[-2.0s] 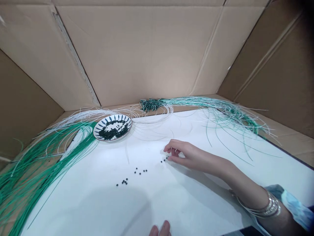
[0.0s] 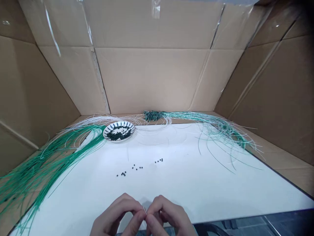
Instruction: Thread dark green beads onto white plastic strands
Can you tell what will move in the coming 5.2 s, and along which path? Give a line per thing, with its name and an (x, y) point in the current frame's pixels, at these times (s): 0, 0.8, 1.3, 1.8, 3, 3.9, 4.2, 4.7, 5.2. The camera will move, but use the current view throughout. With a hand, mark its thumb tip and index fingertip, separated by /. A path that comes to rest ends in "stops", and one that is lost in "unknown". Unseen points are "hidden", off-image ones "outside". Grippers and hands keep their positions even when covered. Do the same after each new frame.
thin white and green plastic strand pair: hidden (147, 206) (148, 204) (146, 204) (148, 202) (149, 202) (149, 203) (149, 197) (149, 198)

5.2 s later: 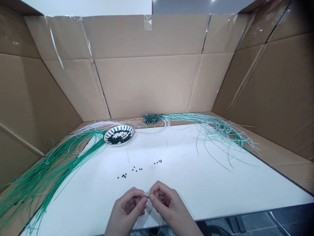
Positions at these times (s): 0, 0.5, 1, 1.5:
thin white and green plastic strand pair: (148, 197) (157, 224) (149, 203) (149, 202)
right hand: (146, 191)/(151, 201) (145, 192)/(152, 203) (145, 195)/(149, 205) (147, 193)/(146, 192)

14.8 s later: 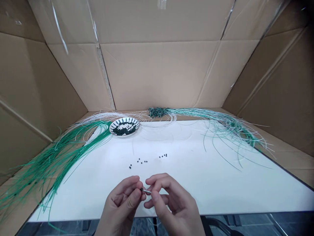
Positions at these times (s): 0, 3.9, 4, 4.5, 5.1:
thin white and green plastic strand pair: (149, 192) (151, 194) (150, 195) (154, 198) (156, 195)
small bunch of dark green beads: (142, 190) (144, 198) (144, 198) (145, 201) (147, 197)
left hand: (145, 186)/(137, 178) (150, 193)/(135, 178) (151, 194)/(135, 178) (149, 194)/(136, 179) (149, 189)/(137, 180)
right hand: (147, 189)/(151, 198) (149, 191)/(153, 200) (150, 192)/(150, 201) (152, 197)/(148, 206) (154, 192)/(152, 205)

